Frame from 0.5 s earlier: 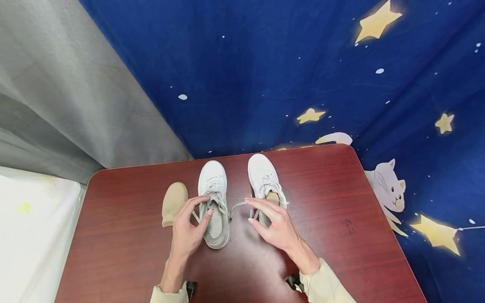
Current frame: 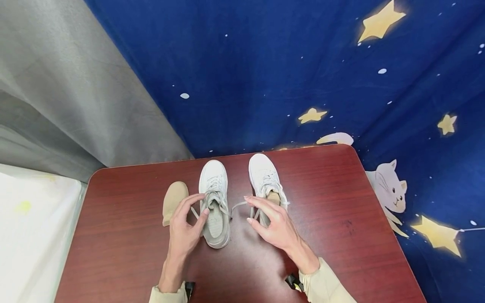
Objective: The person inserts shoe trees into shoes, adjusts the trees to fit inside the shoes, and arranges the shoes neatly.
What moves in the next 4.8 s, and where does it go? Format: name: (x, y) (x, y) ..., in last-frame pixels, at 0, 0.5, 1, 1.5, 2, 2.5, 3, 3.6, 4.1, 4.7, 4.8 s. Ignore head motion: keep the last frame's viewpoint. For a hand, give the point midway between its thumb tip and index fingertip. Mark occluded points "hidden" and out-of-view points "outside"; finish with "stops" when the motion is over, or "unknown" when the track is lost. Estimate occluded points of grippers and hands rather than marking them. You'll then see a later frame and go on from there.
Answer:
left hand: (200, 204) (195, 205) (191, 204) (183, 202) (178, 203) (171, 203) (171, 204) (173, 207) (172, 208) stops
right hand: (242, 210) (238, 213) (237, 213) (231, 214) (224, 219) (220, 223) stops

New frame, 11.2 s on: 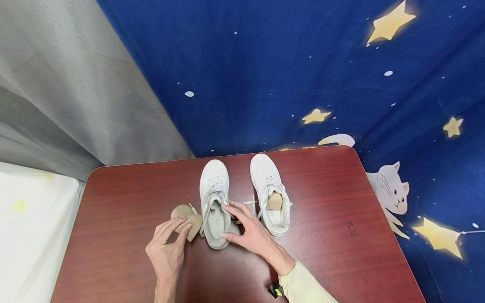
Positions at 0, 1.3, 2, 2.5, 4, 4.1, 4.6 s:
tan cardboard shoe tree: (186, 221) (186, 223) (187, 222) (189, 224) (195, 229) stops
left hand: (181, 223) (176, 225) (176, 230) (176, 235) (185, 240) (185, 238) (187, 233)

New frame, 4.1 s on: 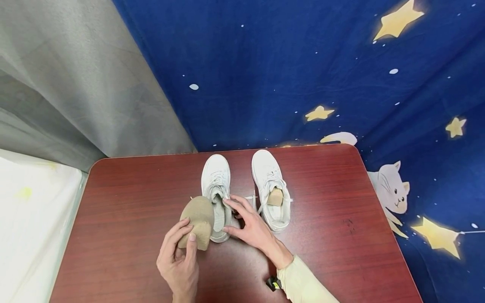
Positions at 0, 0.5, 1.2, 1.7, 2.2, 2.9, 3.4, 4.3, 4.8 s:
tan cardboard shoe tree: (197, 222) (200, 223) (207, 224) (210, 226) (213, 227) (215, 229) (218, 228) (220, 224) (221, 223)
left hand: (186, 230) (188, 225) (193, 229) (201, 232) (204, 233) (207, 233) (210, 233) (213, 228) (213, 227)

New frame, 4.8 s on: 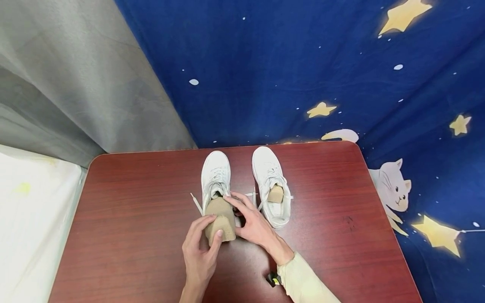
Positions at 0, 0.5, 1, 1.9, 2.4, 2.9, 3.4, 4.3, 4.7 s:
left hand: (213, 224) (213, 223) (213, 221) (213, 220) (213, 219) (212, 218) stops

